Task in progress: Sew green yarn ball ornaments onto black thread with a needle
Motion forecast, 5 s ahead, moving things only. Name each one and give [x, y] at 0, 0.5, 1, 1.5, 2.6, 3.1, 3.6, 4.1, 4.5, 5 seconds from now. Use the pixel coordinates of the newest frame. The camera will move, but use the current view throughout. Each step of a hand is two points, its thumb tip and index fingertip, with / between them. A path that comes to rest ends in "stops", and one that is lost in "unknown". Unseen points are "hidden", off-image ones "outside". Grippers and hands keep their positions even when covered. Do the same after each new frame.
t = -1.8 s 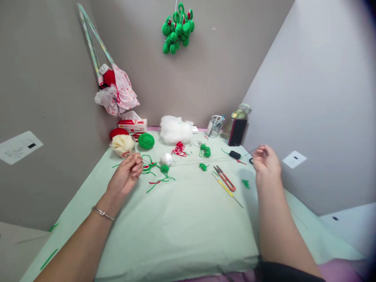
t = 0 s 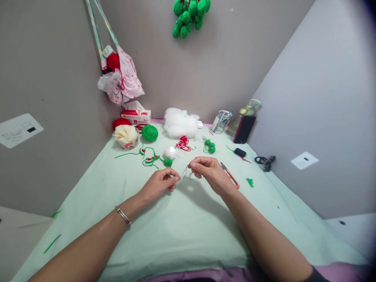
black thread with needle: [184, 172] [185, 170] [186, 169] [186, 170] [186, 169] [192, 156] [190, 146] [194, 160] [207, 184] [200, 186]
left hand: [181, 177]/[179, 179] [175, 168]/[180, 170] [181, 171]/[186, 183] [183, 176]/[186, 184] [180, 175]/[177, 184] [126, 140]/[126, 139] [116, 144]/[113, 144] [114, 156]/[107, 161] [142, 203]/[151, 198] [150, 160]/[150, 157]
right hand: [190, 165]/[190, 170] [191, 165]/[191, 169] [192, 164]/[192, 168] [193, 164]/[193, 169] [192, 163]/[192, 169] [253, 137]/[257, 137] [265, 144]/[269, 146] [276, 144]/[279, 149] [282, 148]/[289, 149] [257, 135]/[258, 136]

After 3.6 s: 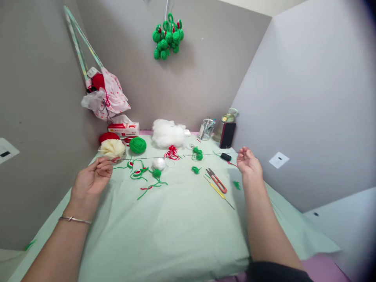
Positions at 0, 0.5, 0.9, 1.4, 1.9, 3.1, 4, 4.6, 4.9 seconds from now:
black thread with needle: [176, 156] [180, 169] [194, 191] [190, 194] [171, 199] [165, 201] stops
small green and red crocheted piece: [136, 174] [136, 174] [136, 174] [136, 172] [151, 173] [159, 180] [162, 182] [162, 183] [165, 186]
left hand: [101, 160]/[96, 160] [96, 174]/[88, 179] [126, 220]/[137, 213] [138, 173]/[138, 170] [151, 169]/[151, 171] [161, 177]/[161, 178] [163, 182]/[165, 182] [162, 181]/[164, 181] [166, 184]/[167, 184]
right hand: [244, 148]/[247, 150] [253, 147]/[256, 152] [259, 151]/[264, 151] [235, 141]/[236, 142] [181, 170]/[180, 171] [175, 181]/[171, 187] [173, 182]/[170, 187] [172, 184]/[168, 187] [168, 185]/[170, 188]

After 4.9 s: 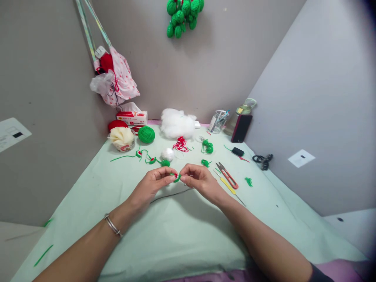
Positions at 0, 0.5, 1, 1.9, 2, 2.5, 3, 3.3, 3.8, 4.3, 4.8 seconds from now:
black thread with needle: [175, 193] [174, 194] [177, 193] [182, 176] [164, 199] [192, 162] [204, 158] [205, 158] [205, 158] [186, 189] [181, 190]
small green and red crocheted piece: [176, 177] [174, 175] [176, 181] [175, 179] [175, 178] [175, 178] [174, 180] [174, 180] [174, 180] [171, 171] [171, 172]
left hand: [177, 176]/[177, 175] [176, 174]/[175, 174] [183, 184]/[182, 184] [177, 176]/[175, 179] [177, 176]/[175, 179] [175, 177]/[173, 180] [176, 177]/[173, 180] [176, 178]/[173, 180] [176, 177]/[173, 180] [173, 170]/[170, 170] [173, 172]/[169, 171]
right hand: [179, 177]/[181, 180] [177, 180]/[175, 174] [177, 179]/[178, 182] [194, 159]/[187, 163] [181, 171]/[172, 174] [212, 148]/[209, 154] [237, 138]/[233, 143] [243, 136]/[238, 141] [242, 134]/[238, 141] [192, 166]/[185, 169] [181, 178]/[179, 183]

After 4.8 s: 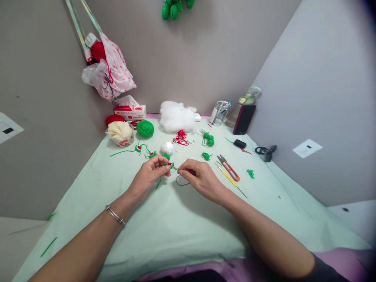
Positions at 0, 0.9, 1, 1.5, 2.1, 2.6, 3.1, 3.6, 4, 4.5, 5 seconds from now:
black thread with needle: [181, 183] [179, 181] [178, 181] [188, 194] [184, 185] [188, 164] [207, 161] [188, 166] [196, 161] [187, 169] [183, 168]
small green and red crocheted piece: [170, 165] [169, 168] [168, 168] [169, 167] [174, 167] [178, 174] [175, 173] [175, 173] [174, 172] [176, 171] [172, 167]
left hand: [172, 165]/[168, 164] [170, 171]/[168, 171] [169, 171]/[168, 172] [168, 169]/[172, 168] [174, 169]/[174, 167] [180, 175]/[178, 173] [176, 174]/[174, 173] [174, 173]/[172, 171] [174, 174]/[171, 172] [177, 172]/[175, 170] [173, 166]/[171, 165]
right hand: [181, 171]/[179, 177] [176, 176]/[178, 180] [174, 176]/[177, 179] [172, 174]/[177, 182] [183, 165]/[182, 170] [202, 144]/[203, 146] [249, 124]/[254, 134] [198, 159]/[195, 167] [224, 153]/[218, 155] [191, 158]/[184, 163] [187, 161]/[177, 159]

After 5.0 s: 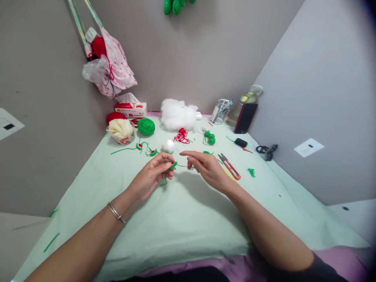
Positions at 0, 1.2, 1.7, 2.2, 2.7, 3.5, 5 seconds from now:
black thread with needle: [184, 166] [183, 168] [185, 172] [187, 172] [187, 171] [186, 173] [201, 160]
left hand: [175, 163]/[173, 163] [174, 160]/[170, 161] [173, 160]/[170, 161] [174, 162]/[172, 161] [175, 164]/[175, 163] [175, 163]/[175, 161] [182, 171]/[176, 171]
right hand: [188, 159]/[179, 157] [188, 162]/[187, 166] [189, 163]/[187, 170] [189, 164]/[187, 169] [187, 165]/[181, 167] [183, 165]/[181, 166] [181, 170]/[178, 173]

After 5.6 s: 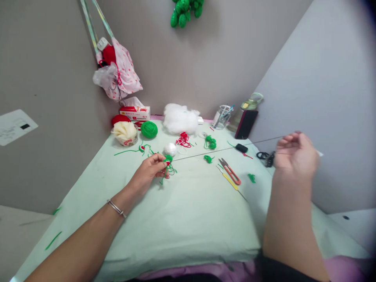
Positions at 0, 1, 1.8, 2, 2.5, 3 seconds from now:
black thread with needle: [229, 147] [192, 171] [183, 196] stops
small green and red crocheted piece: [168, 161] [171, 163] [178, 169] [177, 166] [176, 166] [175, 169]
left hand: [171, 163]/[166, 163] [173, 164]/[168, 165] [180, 170]/[178, 169] [178, 167]/[174, 166] [177, 167]/[172, 167] [177, 171]/[174, 173]
right hand: [294, 128]/[302, 134] [203, 177]/[203, 180] [183, 170]/[183, 175] [189, 166]/[181, 160] [187, 169]/[184, 174] [187, 173]/[184, 178]

